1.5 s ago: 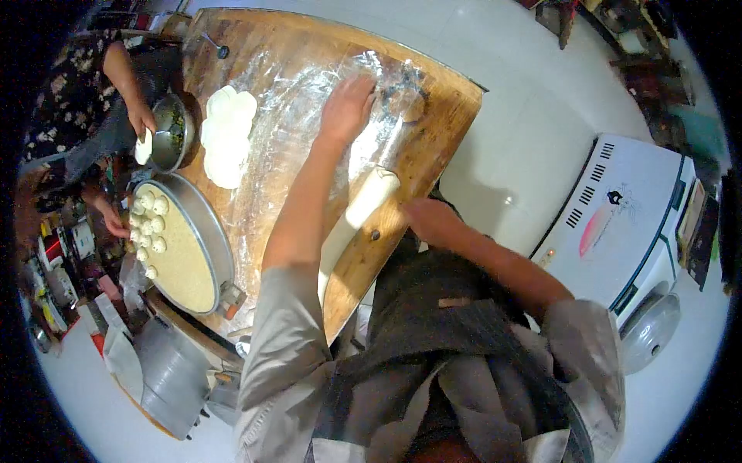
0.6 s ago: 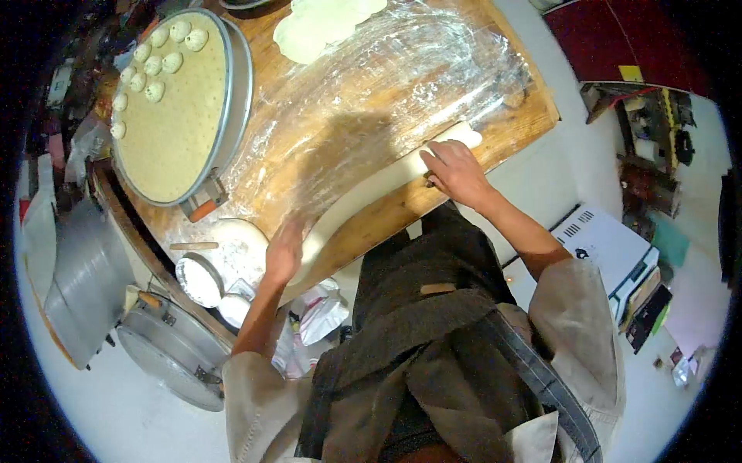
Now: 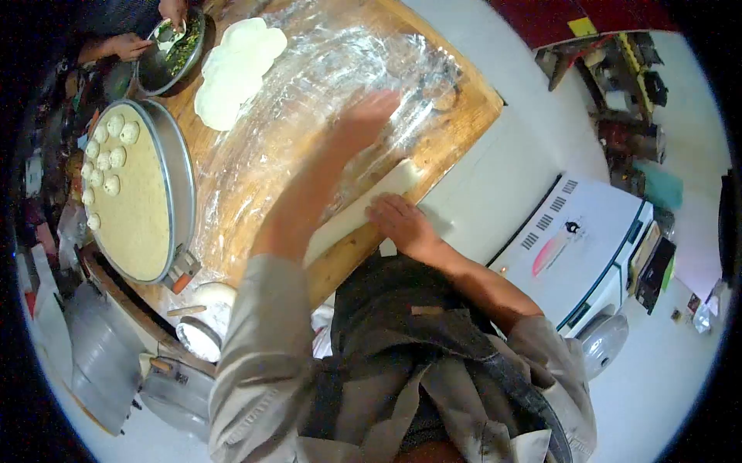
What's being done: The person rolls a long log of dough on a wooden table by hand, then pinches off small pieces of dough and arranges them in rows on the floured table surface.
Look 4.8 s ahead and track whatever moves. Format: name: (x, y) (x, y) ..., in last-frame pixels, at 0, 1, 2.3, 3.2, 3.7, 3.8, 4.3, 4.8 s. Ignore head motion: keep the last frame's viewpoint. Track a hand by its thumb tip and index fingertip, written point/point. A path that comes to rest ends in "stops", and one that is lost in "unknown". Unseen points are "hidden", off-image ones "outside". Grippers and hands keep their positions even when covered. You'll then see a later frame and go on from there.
long dough log: (328, 234) (253, 243) (283, 272) (303, 268) (302, 260) (301, 260) (303, 251) (272, 261)
left hand: (384, 117)/(396, 101) (257, 269)/(236, 264) (318, 206)/(302, 192) (402, 178)/(392, 155) (376, 155)/(378, 147) (372, 141)/(372, 134) (312, 263)/(289, 250) (273, 308)/(255, 300)
right hand: (390, 228)/(374, 212) (305, 147)/(286, 137) (319, 181)/(308, 170) (388, 166)/(380, 162) (416, 150)/(409, 140) (416, 155)/(409, 142) (324, 217)/(311, 200) (328, 203)/(309, 183)

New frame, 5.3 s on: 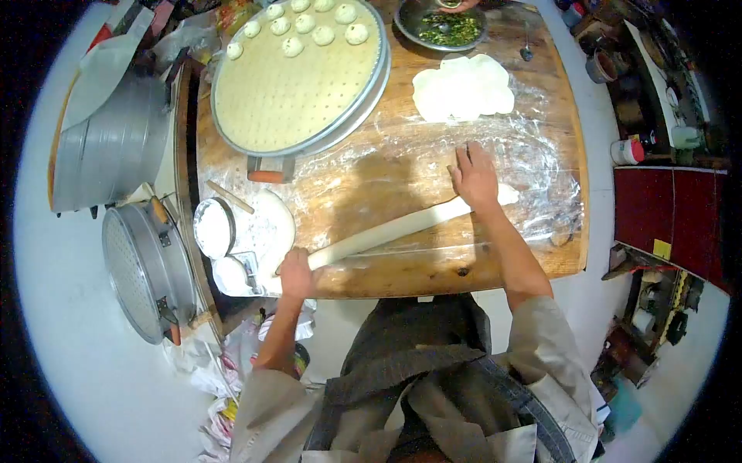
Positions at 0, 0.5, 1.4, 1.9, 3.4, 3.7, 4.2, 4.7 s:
long dough log: (342, 249) (368, 255) (427, 212) (412, 257) (352, 263) (336, 266) (336, 268) (323, 248)
small dough piece: hidden hidden hidden hidden (511, 206) (419, 156) (394, 152) (394, 152)
left hand: (321, 270)/(307, 252) (429, 244)/(426, 219) (416, 191)/(401, 171) (451, 258)/(443, 234) (527, 226)/(519, 218) (448, 255)/(445, 232) (377, 254)/(374, 237) (397, 234)/(396, 221)
right hand: (455, 169)/(462, 149) (485, 233)/(494, 209) (499, 156)/(508, 137) (524, 248)/(523, 234) (507, 197)/(511, 200) (411, 166)/(418, 151) (440, 163)/(449, 159) (472, 228)/(471, 235)

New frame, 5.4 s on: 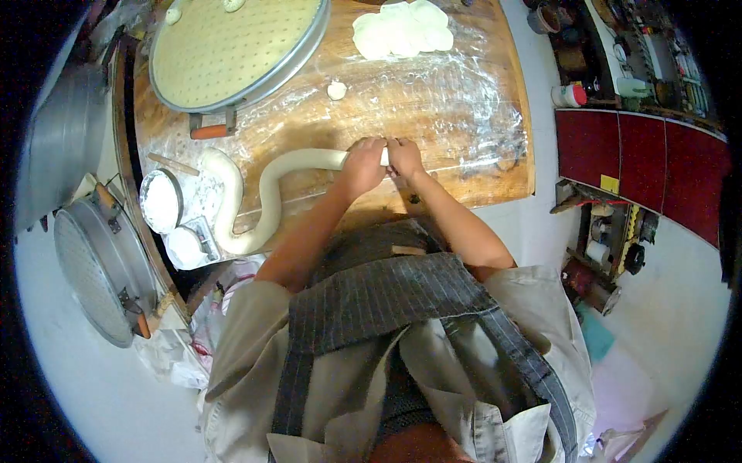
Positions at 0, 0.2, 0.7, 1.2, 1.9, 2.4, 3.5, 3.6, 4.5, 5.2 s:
long dough log: (270, 197) (269, 195) (269, 198) (269, 197) (270, 195) (270, 203) (270, 205) (270, 210) (266, 218) (266, 221)
small dough piece: hidden hidden hidden hidden (385, 114) (369, 85) stops
small dough piece: hidden hidden hidden hidden hidden hidden hidden hidden (395, 118) (403, 85)
left hand: (383, 162)/(384, 142) (391, 153)/(388, 143) (393, 159)/(388, 142) (371, 152)/(371, 133) (397, 124)/(389, 118) (365, 143)/(363, 130) (378, 144)/(373, 123) (370, 146)/(366, 126) (383, 135)/(373, 131) (356, 147)/(356, 136)
right hand: (388, 138)/(386, 154) (392, 133)/(394, 140) (361, 103)/(365, 96) (370, 113)/(381, 112) (374, 114)/(374, 116) (366, 96)/(380, 83) (381, 84)/(390, 83) (382, 82)/(392, 83) (395, 106)/(394, 109) (363, 119)/(376, 125)

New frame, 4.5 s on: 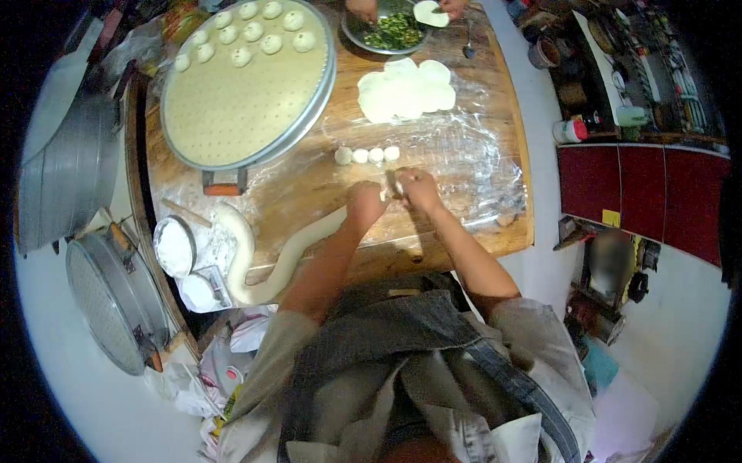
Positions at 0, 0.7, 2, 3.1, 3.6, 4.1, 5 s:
long dough log: (278, 278) (278, 280) (276, 284) (275, 284) (261, 295) (267, 289) (259, 295)
small dough piece: (399, 186) (407, 150) stops
small dough piece: hidden hidden hidden hidden hidden (385, 215) (453, 148)
left hand: (388, 201)/(378, 197) (362, 213)/(361, 203) (358, 212)/(355, 197) (370, 213)/(360, 194) (353, 221)/(346, 205) (377, 202)/(365, 200) (358, 220)/(354, 205)
right hand: (398, 175)/(398, 177) (368, 185)/(381, 190) (392, 171)/(404, 178) (437, 140)/(444, 145) (344, 197)/(356, 199) (379, 197)/(378, 202) (355, 192)/(368, 199)

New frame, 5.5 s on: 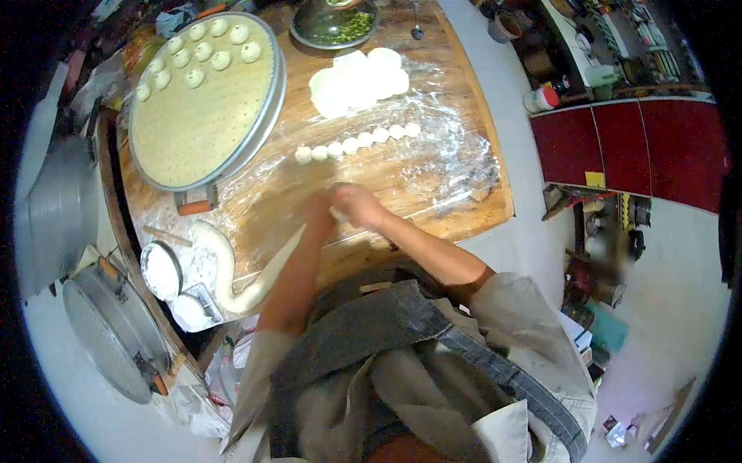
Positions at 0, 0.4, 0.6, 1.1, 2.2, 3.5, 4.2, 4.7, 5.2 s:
small dough piece: (339, 213) (427, 130) stops
small dough piece: hidden hidden hidden hidden hidden hidden hidden (324, 216) (321, 168)
left hand: (338, 204)/(331, 199) (342, 208)/(332, 198) (342, 212)/(329, 198) (321, 224)/(314, 208) (337, 209)/(322, 194) (339, 225)/(329, 207) (317, 229)/(307, 209) (333, 210)/(323, 207) (328, 226)/(319, 212)
right hand: (338, 195)/(336, 197) (425, 124)/(432, 127) (422, 121)/(435, 126) (308, 204)/(319, 197) (439, 121)/(450, 131) (307, 186)/(312, 172) (308, 201)/(316, 207) (318, 206)/(318, 207) (320, 177)/(329, 167)

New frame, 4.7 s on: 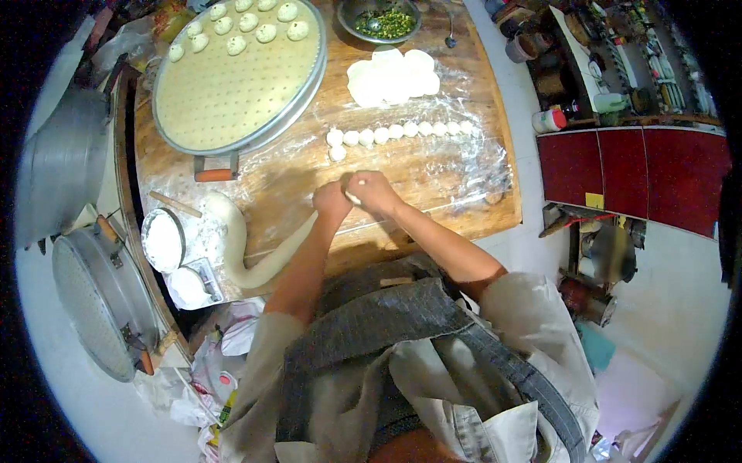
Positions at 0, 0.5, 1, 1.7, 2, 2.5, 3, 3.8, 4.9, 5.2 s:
small dough piece: (354, 197) (351, 152) stops
left hand: (358, 194)/(347, 191) (352, 209)/(345, 194) (342, 207)/(334, 193) (361, 200)/(350, 187) (341, 209)/(335, 195) (348, 199)/(340, 187) (359, 199)/(348, 188) (340, 214)/(329, 192) (344, 206)/(336, 191) (341, 207)/(335, 192)
right hand: (350, 185)/(349, 187) (350, 160)/(360, 152) (329, 186)/(335, 190) (363, 147)/(376, 146) (362, 153)/(380, 156) (336, 183)/(340, 183) (383, 153)/(388, 154) (330, 183)/(338, 189) (395, 142)/(408, 149) (330, 182)/(342, 190)

